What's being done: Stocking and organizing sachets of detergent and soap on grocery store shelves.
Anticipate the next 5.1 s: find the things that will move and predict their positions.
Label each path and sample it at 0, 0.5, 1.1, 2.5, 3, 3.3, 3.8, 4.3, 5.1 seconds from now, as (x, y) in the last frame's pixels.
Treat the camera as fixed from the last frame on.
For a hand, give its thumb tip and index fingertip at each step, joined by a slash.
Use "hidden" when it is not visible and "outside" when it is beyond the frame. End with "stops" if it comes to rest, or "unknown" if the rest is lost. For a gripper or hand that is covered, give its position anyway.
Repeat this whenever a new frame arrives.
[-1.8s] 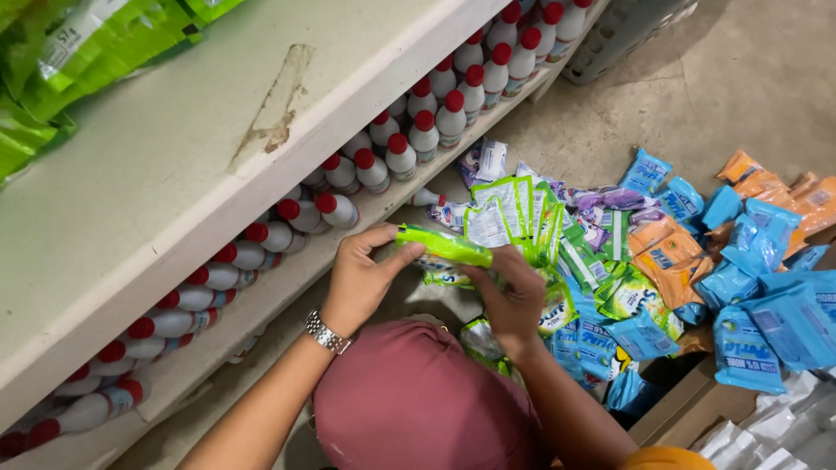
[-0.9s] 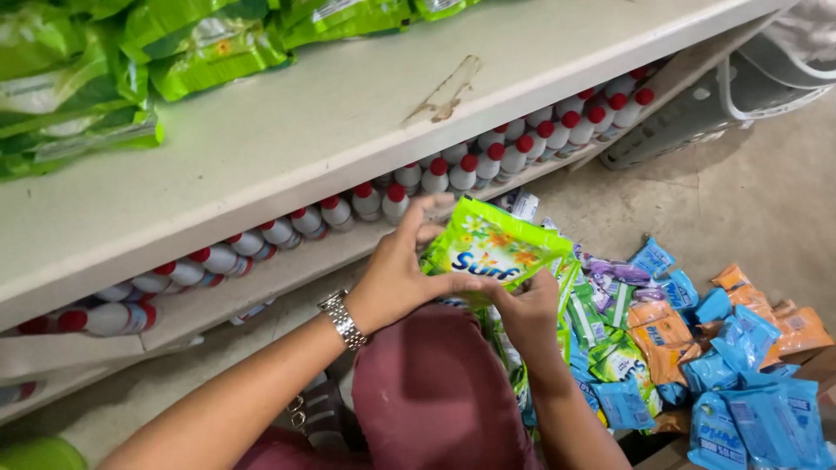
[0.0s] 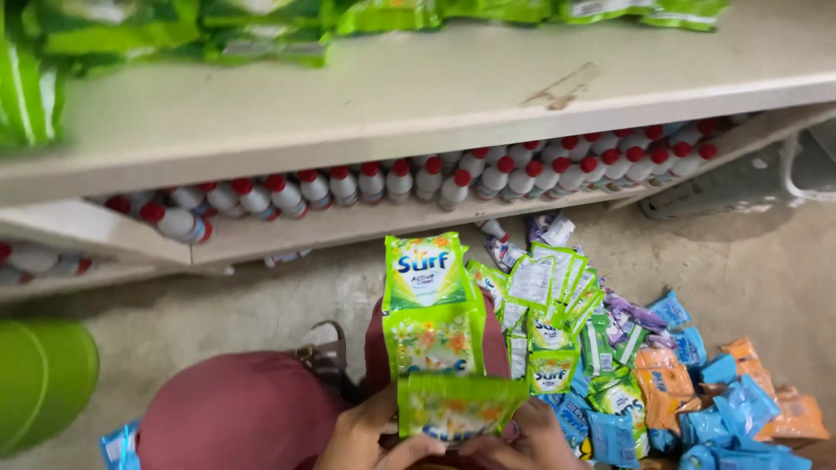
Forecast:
green Surf detergent sachet strip: (441, 346) (446, 350) (468, 378) (179, 200) outside outside outside outside outside
left hand: (435, 442)/(427, 389) (428, 393)/(396, 351) (429, 429)/(416, 407) (138, 250)/(52, 166) outside outside outside outside outside
right hand: (470, 454)/(471, 408) (485, 398)/(508, 353) (499, 408)/(532, 384) (214, 179)/(203, 147) outside outside outside outside outside

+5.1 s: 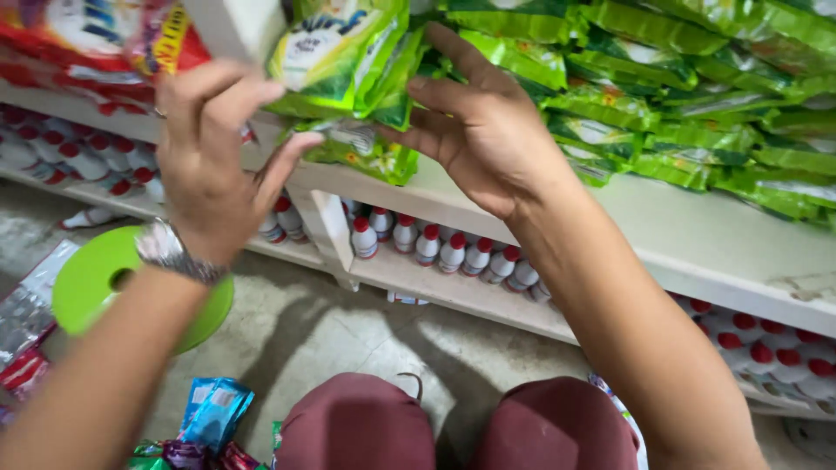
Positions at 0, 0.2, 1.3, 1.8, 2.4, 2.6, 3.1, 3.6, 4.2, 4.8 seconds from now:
green Surf detergent sachet strip: (345, 55) (356, 34) (387, 12) (401, 11) (378, 23) (370, 18) (362, 24) (342, 60) (356, 115) hidden
left hand: (318, 140)/(296, 97) (318, 143)/(284, 114) (331, 89)/outside (338, 67)/(364, 18) (347, 87)/outside (345, 109)/(340, 4) (385, 139)/(344, 66) (353, 118)/(319, 42) (427, 311)/(449, 287) outside
right hand: (420, 87)/(426, 28) (415, 91)/(434, 19) (417, 144)/(439, 120) (399, 148)/(385, 109) (384, 63)/outside (380, 109)/(415, 1) (377, 138)/(380, 65) (340, 30)/outside (608, 328)/(609, 262) outside

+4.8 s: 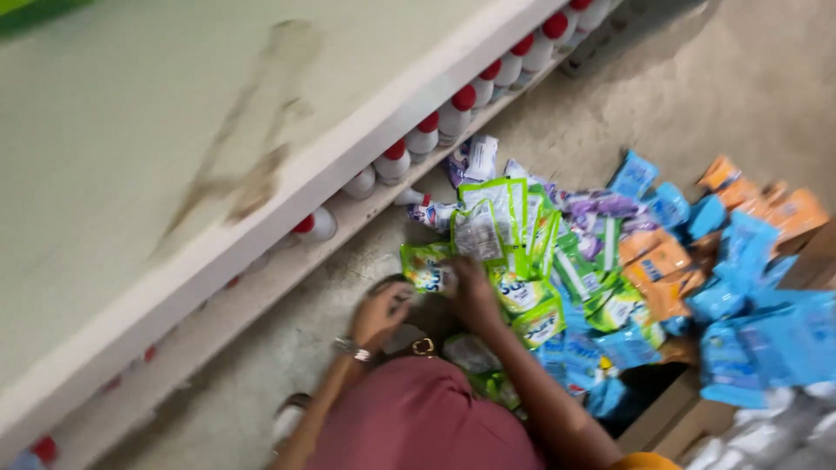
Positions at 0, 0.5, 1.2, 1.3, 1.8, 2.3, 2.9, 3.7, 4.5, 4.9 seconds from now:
green Surf detergent sachet strip: (478, 235) (471, 235) (440, 316) (455, 302) (417, 295) (449, 278) (467, 263) (407, 280) (187, 334) (189, 339)
left hand: (407, 306)/(409, 292) (436, 314)/(428, 285) (403, 299)/(406, 274) (398, 295)/(404, 264) (396, 287)/(407, 271) (408, 298)/(412, 256) (453, 282)/(460, 258) (307, 386)/(277, 354) outside outside
right hand: (448, 284)/(447, 262) (473, 249)/(491, 224) (469, 303)/(455, 298) (490, 296)/(477, 297) (457, 303)/(446, 275) (474, 281)/(465, 262) (482, 261)/(485, 221) (417, 275)/(464, 215) (230, 287)/(253, 241) (240, 284)/(256, 285)

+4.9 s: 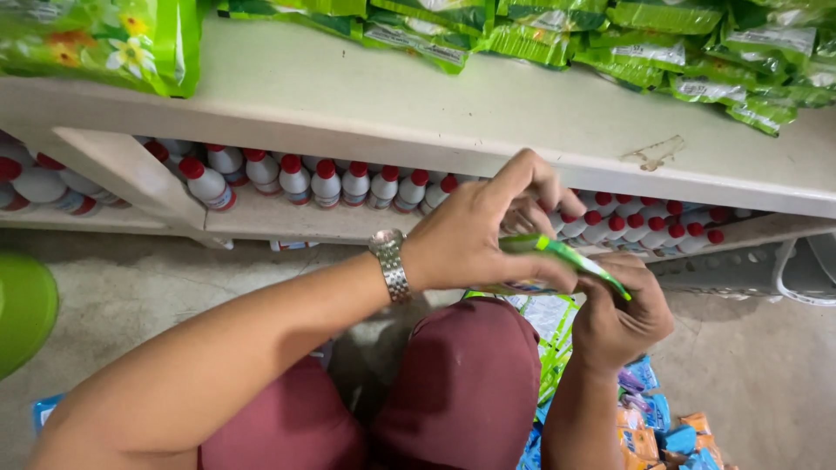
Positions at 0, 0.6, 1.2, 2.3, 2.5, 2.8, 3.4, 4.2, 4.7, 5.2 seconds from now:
green Surf detergent sachet strip: (562, 264) (610, 294) (541, 389) (621, 385) (547, 316) (477, 279) (438, 267) (443, 262) (437, 259) (434, 271)
left hand: (563, 275)/(552, 208) (545, 334)/(531, 315) (512, 434)/(493, 397) (559, 405)/(575, 367) (549, 292)/(527, 238) (452, 229)/(485, 237) (413, 263)/(437, 256) (433, 301)/(439, 287) (419, 282)/(432, 256) (440, 286)/(414, 235)
right hand: (582, 263)/(595, 271) (570, 349)/(601, 303) (559, 430)/(547, 422) (564, 440)/(582, 396) (563, 329)/(538, 302) (509, 260)/(475, 252) (473, 296)/(502, 217) (469, 297)/(466, 246) (466, 338)/(461, 267) (488, 252)/(441, 244)

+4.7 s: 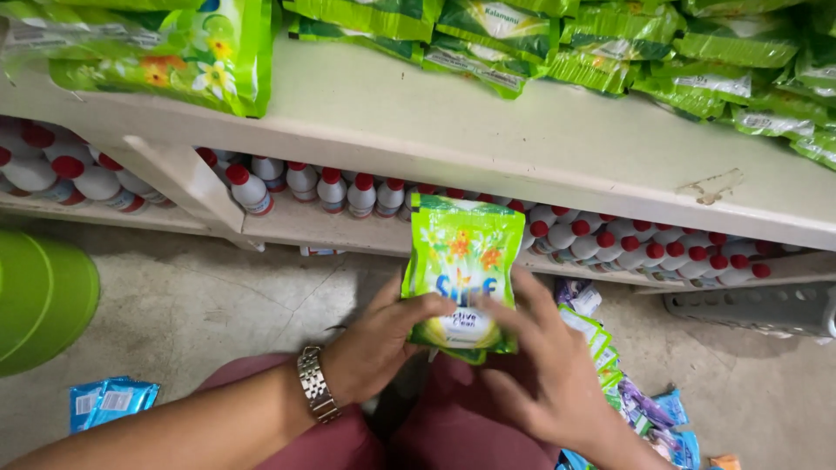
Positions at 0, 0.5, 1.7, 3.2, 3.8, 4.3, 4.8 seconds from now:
green Surf detergent sachet strip: (462, 277) (459, 287) outside hidden hidden hidden hidden
green Surf detergent sachet strip: hidden hidden hidden hidden (615, 376) (609, 370) (591, 378)
left hand: (443, 300)/(457, 273) (464, 304)/(440, 251) unknown
right hand: (488, 357)/(487, 287) (513, 271)/(466, 259) outside (347, 59)/outside (559, 384)/(559, 370) (570, 392)/(613, 386) (562, 396)/(569, 403)

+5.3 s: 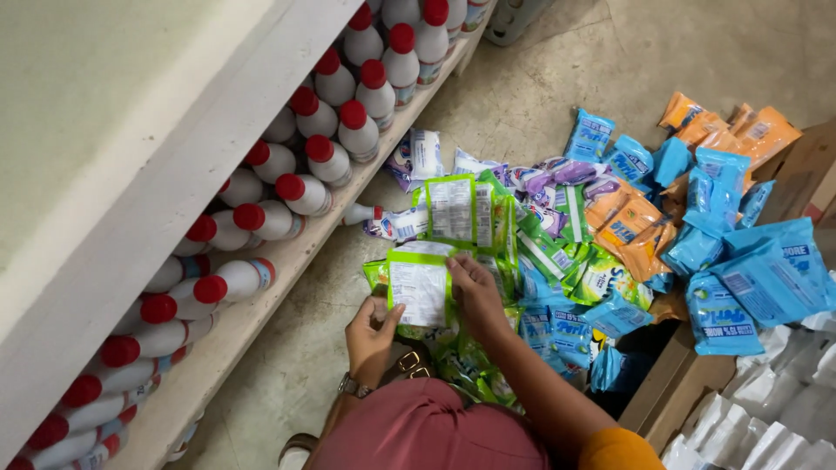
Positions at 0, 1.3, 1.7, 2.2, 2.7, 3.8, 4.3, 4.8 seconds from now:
green Surf detergent sachet strip: (422, 285) (401, 304) (378, 321) outside outside outside outside outside
left hand: (401, 307)/(392, 310) (371, 293)/(377, 277) (378, 377)/(342, 274) outside outside unknown
right hand: (449, 268)/(441, 263) (430, 319)/(422, 307) (429, 301)/(426, 290) (393, 388)/(424, 319) outside (388, 437)/(367, 373) (410, 366)/(399, 326) (378, 423)/(376, 361)

